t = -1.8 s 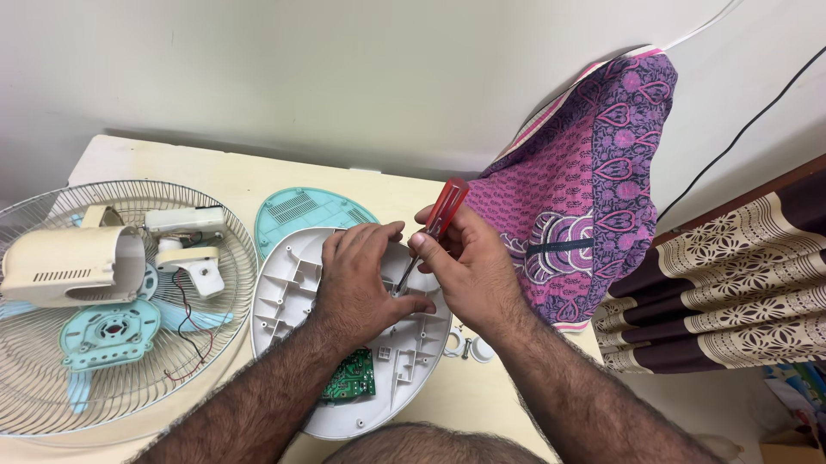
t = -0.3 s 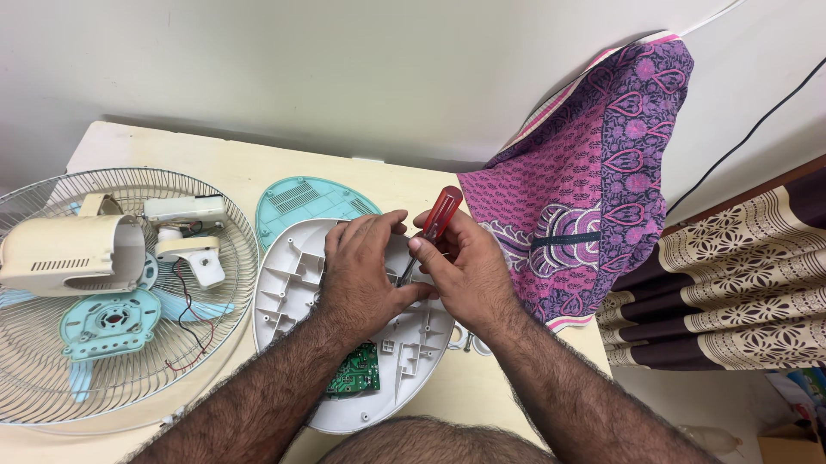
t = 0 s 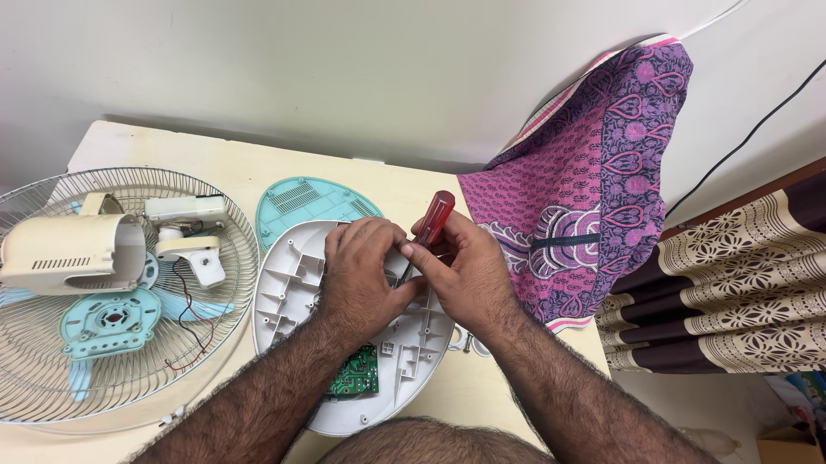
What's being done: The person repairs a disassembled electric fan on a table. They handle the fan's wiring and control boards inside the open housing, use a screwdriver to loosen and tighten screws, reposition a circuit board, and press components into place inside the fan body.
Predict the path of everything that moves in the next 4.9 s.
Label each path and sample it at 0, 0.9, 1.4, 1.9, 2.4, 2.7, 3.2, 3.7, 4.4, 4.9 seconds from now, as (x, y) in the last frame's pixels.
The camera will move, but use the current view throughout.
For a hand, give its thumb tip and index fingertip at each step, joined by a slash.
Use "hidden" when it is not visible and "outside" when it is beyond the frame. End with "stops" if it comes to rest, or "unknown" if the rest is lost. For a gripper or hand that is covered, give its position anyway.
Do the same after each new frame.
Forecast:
red-handled screwdriver: (419, 245) (422, 249) (420, 256) (422, 272) (422, 270) (417, 273) (431, 277) (436, 278) (459, 289) (458, 293)
white plastic fan base housing: (354, 322) (358, 323) (354, 323) (359, 330) (360, 331) (362, 332) (364, 332) (370, 334) (382, 346) (379, 344)
large green and brown circuit board: (348, 370) (348, 370) (348, 370) (348, 370) (348, 370) (348, 370) (348, 370) (348, 378) (354, 398) (351, 407)
left hand: (423, 279)/(403, 242) (372, 274)/(380, 246) (309, 308)/(308, 250) (337, 336)/(316, 264) (316, 336)/(318, 267) (312, 336)/(319, 267) (317, 336)/(323, 269) (317, 338)/(333, 269) (328, 339)/(349, 273) (328, 343)/(343, 276)
right hand: (407, 250)/(418, 238) (416, 230)/(420, 209) (435, 246)/(419, 201) (414, 263)/(425, 206) (404, 252)/(443, 227) (419, 270)/(425, 243) (425, 269)/(449, 243) (430, 245)/(455, 238) (454, 273)/(475, 272) (462, 291)/(479, 283)

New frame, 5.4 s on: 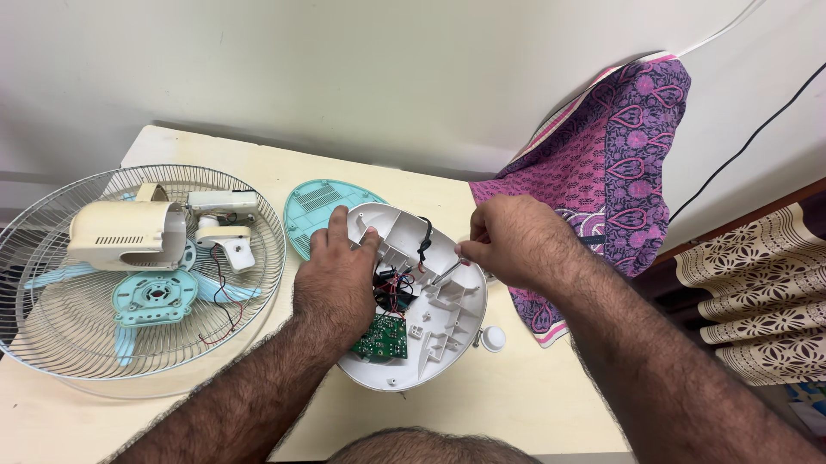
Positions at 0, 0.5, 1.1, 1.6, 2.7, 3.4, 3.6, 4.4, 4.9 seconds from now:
red-handled screwdriver: (466, 258) (466, 255) (466, 255) (463, 257) (462, 249) (463, 252) (470, 262) (488, 283) (487, 276)
white plastic fan base housing: (399, 296) (399, 299) (393, 297) (394, 298) (395, 298) (394, 302) (395, 303) (417, 317) (414, 314)
large green and brown circuit board: (378, 336) (378, 336) (378, 336) (378, 336) (378, 336) (378, 336) (378, 336) (396, 365) (385, 360)
left hand: (355, 293)/(368, 234) (353, 295)/(368, 238) (346, 293)/(360, 238) (349, 296)/(360, 239) (352, 296)/(363, 238) (348, 299)/(358, 240) (348, 302)/(360, 241) (369, 319)/(378, 248) (365, 311)/(378, 248)
right hand: (467, 255)/(484, 251) (470, 261)/(484, 246) (463, 257)/(471, 228) (461, 250)/(481, 247) (461, 254)/(474, 238) (466, 262)/(477, 246) (477, 270)/(480, 259) (490, 277)/(510, 285) (496, 281)/(497, 262)

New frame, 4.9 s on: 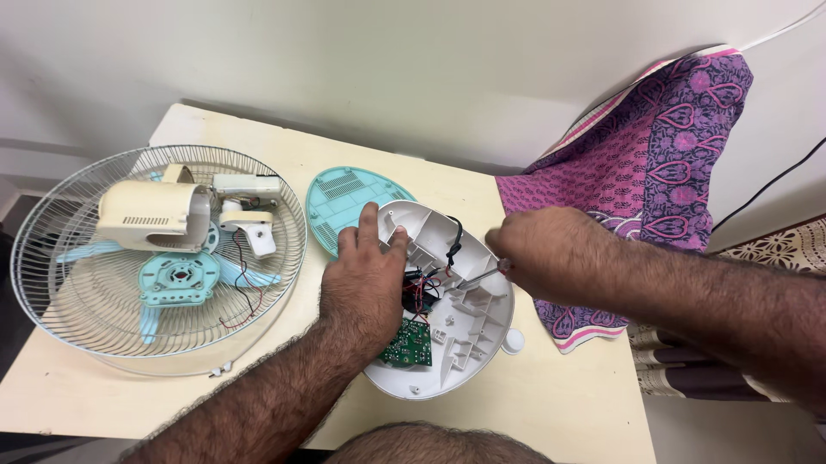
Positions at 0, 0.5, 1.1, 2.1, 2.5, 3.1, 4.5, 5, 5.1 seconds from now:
red-handled screwdriver: (502, 266) (495, 268) (504, 258) (470, 244) (478, 249) (385, 254) (429, 211) (441, 201) (442, 200)
white plastic fan base housing: (427, 298) (425, 298) (422, 292) (377, 281) (382, 257) (382, 253) (378, 264) stops
large green and brown circuit board: (403, 343) (403, 343) (403, 343) (351, 324) (349, 292) (359, 289) (400, 236) stops
small narrow brown circuit board: hidden hidden hidden (307, 326) (310, 283) (324, 290) (367, 264) stops
left hand: (379, 292)/(395, 232) (379, 294)/(394, 233) (375, 288)/(396, 227) (323, 235)/(316, 202) (297, 264)/(289, 260) (314, 275)/(315, 265) (320, 312)/(324, 210) (357, 300)/(350, 209) (359, 278)/(342, 216)
right hand: (511, 270)/(513, 252) (505, 269)/(522, 265) (521, 262)/(533, 259) (459, 260)/(460, 273) (462, 263)/(459, 271) (378, 271)/(391, 259) (416, 242)/(416, 245) (423, 229)/(423, 232) (424, 226)/(423, 228)

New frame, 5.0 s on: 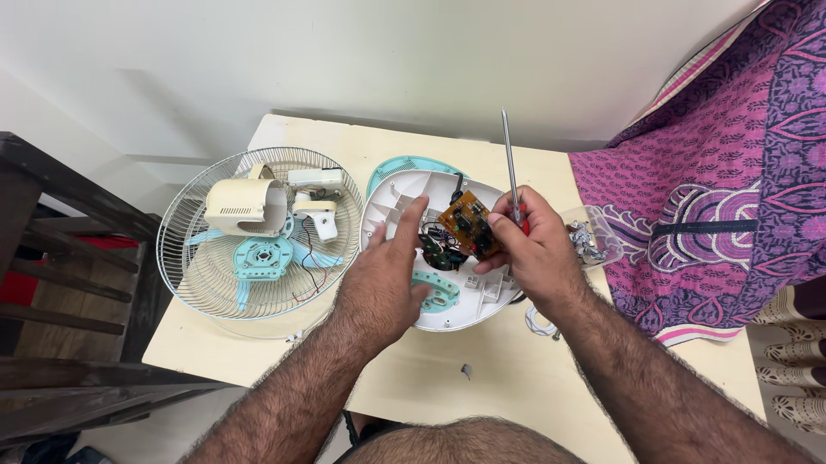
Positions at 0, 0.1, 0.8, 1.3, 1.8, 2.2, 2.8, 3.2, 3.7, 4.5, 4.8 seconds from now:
red-handled screwdriver: (512, 184) (514, 183) (525, 181) (544, 175) (522, 184) (510, 194) (495, 206) (486, 197) (632, 223) (600, 334) (607, 334)
large green and brown circuit board: (472, 224) (472, 224) (476, 213) (487, 211) (475, 223) (467, 232) (456, 242) (458, 234) (476, 241) stops
small narrow brown circuit board: (434, 250) (434, 250) (414, 246) (421, 255) (432, 274) (432, 287) (431, 286) (436, 282) (439, 275) stops
left hand: (427, 286)/(418, 198) (428, 265)/(411, 205) (409, 250)/(404, 227) (405, 250)/(416, 245) (414, 274)/(421, 269) (414, 290)/(424, 284) (403, 293)/(418, 292) (414, 294)/(424, 287) (412, 288)/(423, 283) (415, 282)/(426, 279) (415, 279)/(429, 277)
right hand: (493, 215)/(494, 218) (494, 212)/(494, 214) (500, 205)/(500, 207) (514, 199)/(511, 196) (496, 213)/(495, 211) (486, 224)/(487, 221) (477, 236)/(476, 231) (473, 229)/(479, 222) (593, 245)/(598, 241) (585, 338)/(617, 323) (504, 280)/(504, 264)

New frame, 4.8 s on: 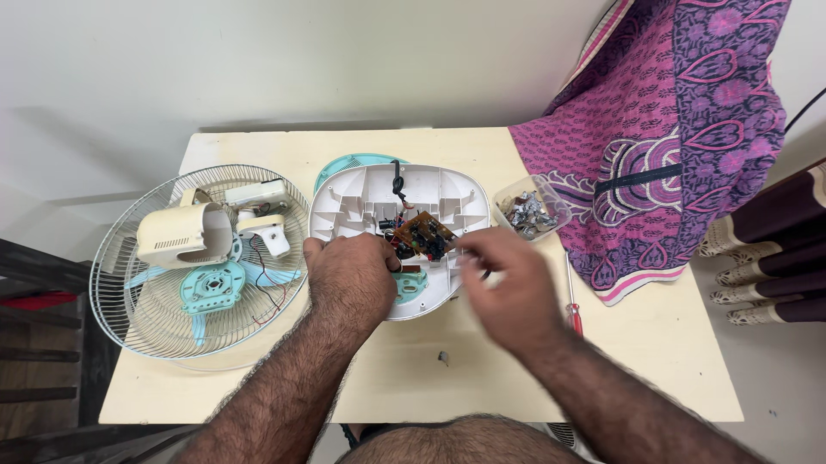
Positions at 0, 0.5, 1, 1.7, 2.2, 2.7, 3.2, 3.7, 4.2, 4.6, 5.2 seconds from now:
large green and brown circuit board: (426, 237) (426, 237) (426, 237) (426, 237) (426, 237) (426, 237) (426, 237) (411, 235) (413, 250) (413, 256) (409, 256)
small narrow brown circuit board: (407, 268) (405, 274) (406, 273) (402, 277) (401, 272) (407, 268) (423, 264) (424, 260) (415, 259) hidden hidden
left hand: (381, 280)/(395, 276) (385, 274)/(395, 274) (377, 281)/(386, 284) (378, 288)/(385, 289) (397, 288)/(389, 278) (382, 319)/(394, 280) (385, 301)/(402, 268) (386, 298)/(401, 266) (379, 295)/(385, 246) (380, 297)/(384, 230) (376, 292)/(387, 238)
right hand: (466, 265)/(464, 249) (415, 304)/(426, 298) (421, 302)/(428, 293) (422, 303)/(420, 289) (419, 299)/(417, 278) (434, 288)/(428, 280) (469, 249)/(472, 203) (444, 252)/(446, 232) (440, 266)/(434, 240) (436, 273)/(431, 251) (436, 271)/(424, 249)

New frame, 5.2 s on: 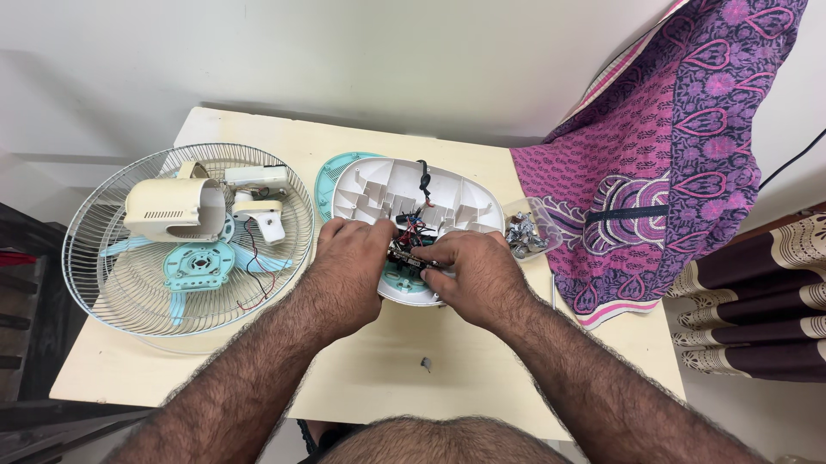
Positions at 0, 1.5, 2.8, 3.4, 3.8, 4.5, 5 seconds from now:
white plastic fan base housing: (418, 231) (431, 228) (431, 230) (425, 231) (426, 226) (434, 225) (443, 223)
large green and brown circuit board: (414, 258) (432, 235) (434, 232) (422, 244) (417, 247) (426, 259) (426, 258)
left hand: (364, 292)/(382, 239) (392, 283)/(418, 252) (395, 287)/(432, 260) (386, 288)/(403, 231) (388, 278)/(400, 206) (431, 282)/(415, 202) (433, 282)/(421, 198)
right hand: (427, 278)/(417, 256) (457, 246)/(447, 233) (455, 247)/(446, 233) (448, 258)/(443, 239) (445, 262)/(433, 241) (459, 271)/(447, 251) (462, 279)/(450, 256)

